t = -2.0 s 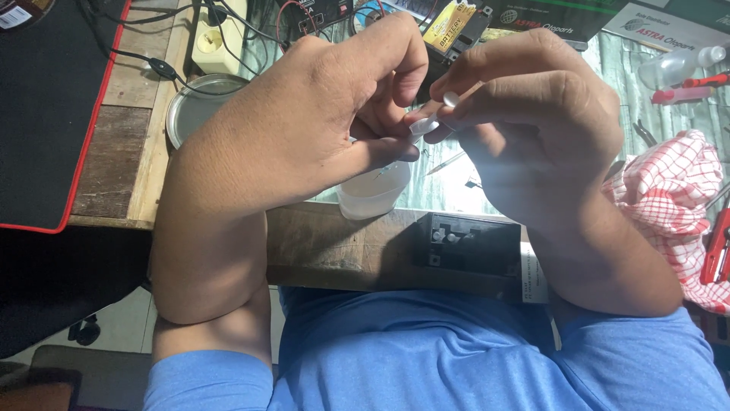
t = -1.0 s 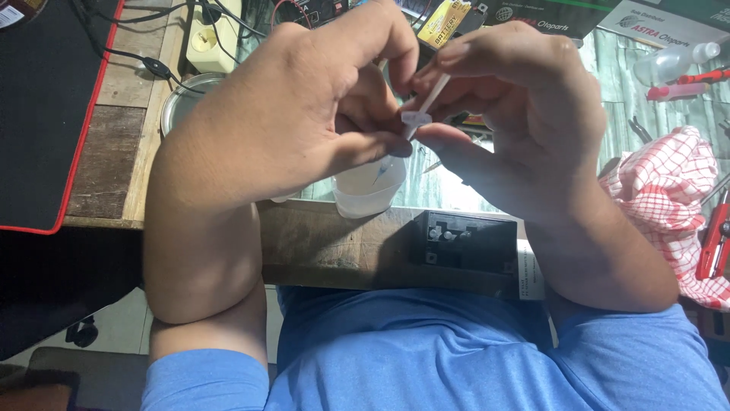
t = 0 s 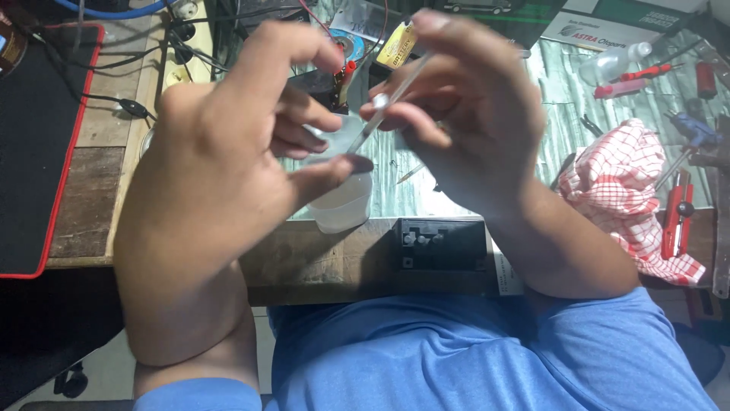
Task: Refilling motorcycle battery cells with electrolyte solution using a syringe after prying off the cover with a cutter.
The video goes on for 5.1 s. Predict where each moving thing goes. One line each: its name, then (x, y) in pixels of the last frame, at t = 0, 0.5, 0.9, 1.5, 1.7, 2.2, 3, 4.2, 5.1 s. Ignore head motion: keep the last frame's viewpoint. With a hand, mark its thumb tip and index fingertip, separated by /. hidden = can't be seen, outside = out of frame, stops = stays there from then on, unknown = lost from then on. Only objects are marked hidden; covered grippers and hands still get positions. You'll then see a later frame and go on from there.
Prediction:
clear syringe with white plunger: (379, 115) (607, 79) (606, 196) (588, 231) (580, 229) (563, 231) (545, 238) (530, 238) (542, 232)
left hand: (376, 176)/(332, 78) (418, 333)/(375, 302) (454, 320)/(444, 302) (444, 402)/outside (446, 396)/(472, 409) (441, 301)/(419, 283) (433, 279)/(416, 210) stops
right hand: (387, 114)/(430, 32) (592, 84)/(627, 73) (590, 203)/(707, 181) (572, 231)/(667, 206) (567, 231)/(654, 205) (554, 231)/(626, 213) (546, 242)/(606, 234) (535, 242)/(570, 228) (542, 235)/(568, 218)

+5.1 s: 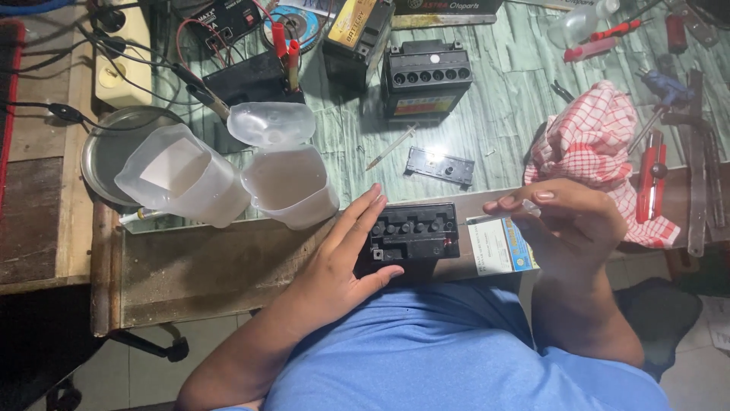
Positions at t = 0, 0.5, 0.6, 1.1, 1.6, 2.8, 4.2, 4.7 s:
clear syringe with white plunger: (511, 212) (524, 193) (504, 180) (371, 111) (325, 132) (299, 154) (311, 147) (281, 126)
left hand: (401, 273)/(383, 198) (371, 311)/(368, 301) (371, 318)/(364, 305) (206, 197)/(185, 216) (248, 129)/(266, 111) (309, 176)/(256, 162) (302, 181)/(251, 172) (283, 154)/(222, 156)
right hand: (512, 215)/(536, 197) (536, 193)/(564, 166) (514, 180)/(546, 153) (373, 109)/(426, 30) (324, 130)/(350, 89) (295, 146)/(312, 131) (327, 131)/(369, 77) (292, 162)/(292, 52)

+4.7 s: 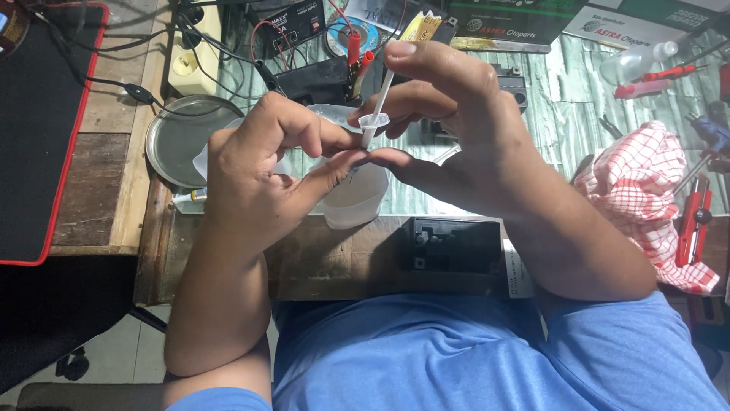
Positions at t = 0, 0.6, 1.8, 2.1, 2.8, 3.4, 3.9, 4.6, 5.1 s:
clear syringe with white plunger: (371, 129) (392, 121) (642, 227) (614, 234) (567, 245) (555, 247) (553, 245) (614, 229) (490, 120)
left hand: (364, 155)/(315, 150) (369, 202)/(318, 196) (450, 285)/(427, 240) (445, 277)/(434, 233) (444, 280)/(434, 234) (443, 280)/(435, 234) (443, 279)/(435, 236) (442, 318)/(424, 301) (403, 222)/(352, 229)
right hand: (369, 163)/(406, 64) (384, 142)/(461, 52) (618, 215)/(726, 208) (589, 230)/(693, 226) (555, 243)/(628, 253) (548, 251)/(605, 248) (549, 251)/(599, 245) (620, 220)/(687, 227) (480, 113)/(589, 64)

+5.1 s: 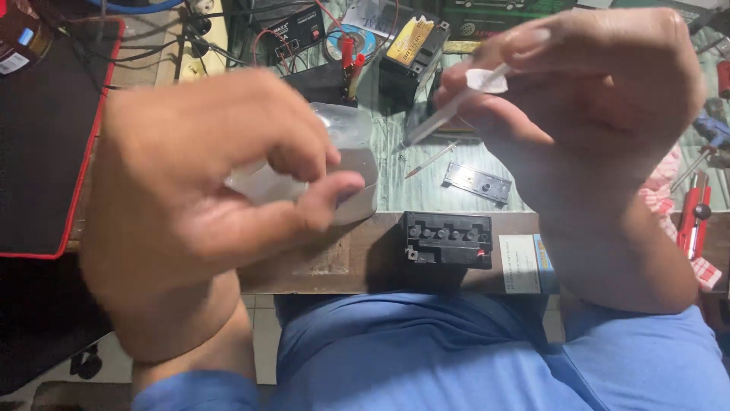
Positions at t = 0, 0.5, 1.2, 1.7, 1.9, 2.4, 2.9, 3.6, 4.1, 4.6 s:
clear syringe with white plunger: (454, 106) (391, 112) (375, 124) (378, 126) (381, 128) (387, 131) (376, 125) (372, 121) (377, 113) (590, 54)
left hand: (369, 195)/(324, 202) (380, 139)/(353, 22) (385, 148)/(395, 22) (378, 152)/(402, 66) (378, 149)/(401, 76) (383, 156)/(407, 87) (344, 157)/(396, 31) (367, 154)/(380, 1) (364, 172)/(336, 101) (400, 333)/(359, 318)
right hand: (446, 101)/(536, 51) (395, 128)/(437, 68) (371, 118)/(394, 108) (382, 122)/(415, 91) (393, 115)/(432, 82) (412, 99)/(464, 70) (385, 139)/(413, 46) (360, 139)/(374, 49) (367, 129)/(387, 39) (566, 109)/(676, 24)

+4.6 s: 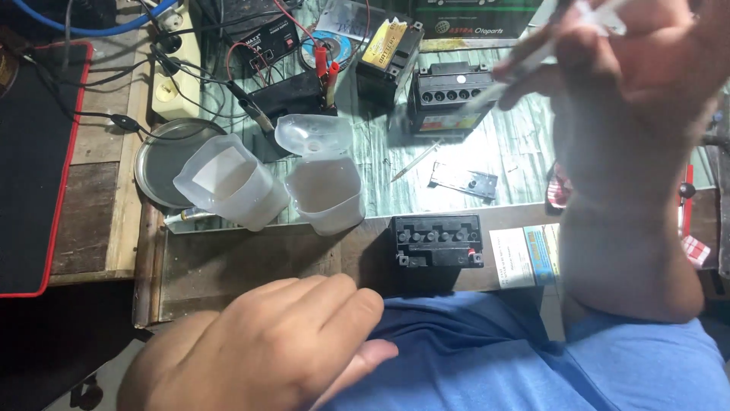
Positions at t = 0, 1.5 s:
clear syringe with white plunger: (553, 48) (529, 222)
left hand: (391, 344)/(346, 335) (411, 280)/(368, 279)
right hand: (536, 104)/(634, 12) (533, 227)/(574, 208)

